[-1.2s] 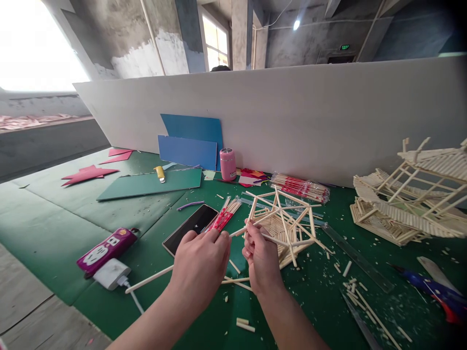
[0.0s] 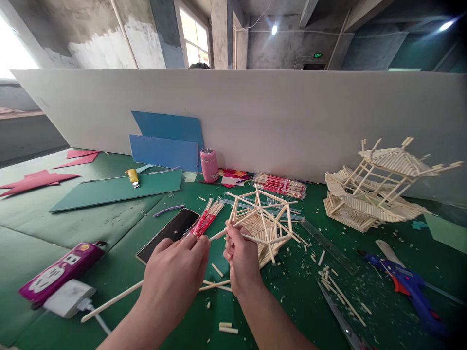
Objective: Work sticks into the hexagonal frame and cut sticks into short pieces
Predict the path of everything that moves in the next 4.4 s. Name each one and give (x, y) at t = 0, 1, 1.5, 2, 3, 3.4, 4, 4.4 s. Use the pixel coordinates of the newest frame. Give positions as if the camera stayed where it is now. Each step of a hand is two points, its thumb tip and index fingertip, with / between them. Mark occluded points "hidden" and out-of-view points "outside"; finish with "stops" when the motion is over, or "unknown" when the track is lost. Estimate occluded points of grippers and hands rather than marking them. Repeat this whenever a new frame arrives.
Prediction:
right hand: (229, 222)/(231, 234) (229, 223)/(230, 235) (237, 222)/(229, 226) (238, 223)/(228, 224) (231, 221)/(230, 233) (235, 220)/(228, 225) stops

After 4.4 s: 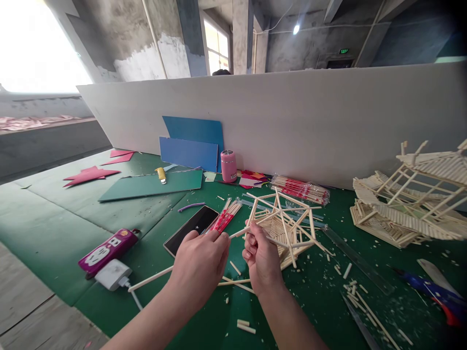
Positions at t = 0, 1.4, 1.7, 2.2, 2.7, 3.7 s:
right hand: (253, 219)/(248, 226) (249, 220)/(250, 235) stops

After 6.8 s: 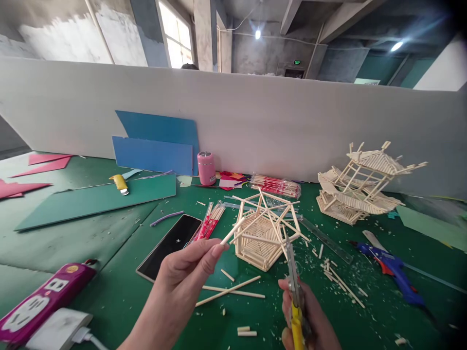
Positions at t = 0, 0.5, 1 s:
long wooden stick: (208, 258) (233, 255) (235, 262)
left hand: (227, 248)/(232, 260) (247, 247)/(250, 265) (249, 260)/(255, 275)

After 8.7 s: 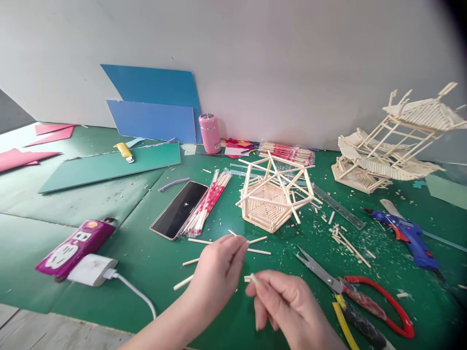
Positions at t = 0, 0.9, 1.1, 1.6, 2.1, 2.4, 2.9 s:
long wooden stick: (208, 269) (246, 268) (246, 267) (248, 269) (251, 278) stops
short wooden stick piece: (254, 279) (263, 243) (263, 243) (264, 244) (268, 256) stops
left hand: (247, 247)/(247, 267) (262, 249)/(268, 262) (263, 247)/(272, 265) (267, 248)/(272, 273) (264, 261)/(271, 279) (266, 263)/(270, 276) (268, 262)/(272, 275)
right hand: (262, 271)/(253, 297) (262, 249)/(257, 251) (264, 248)/(259, 251) (264, 248)/(260, 251) (276, 236)/(276, 250) stops

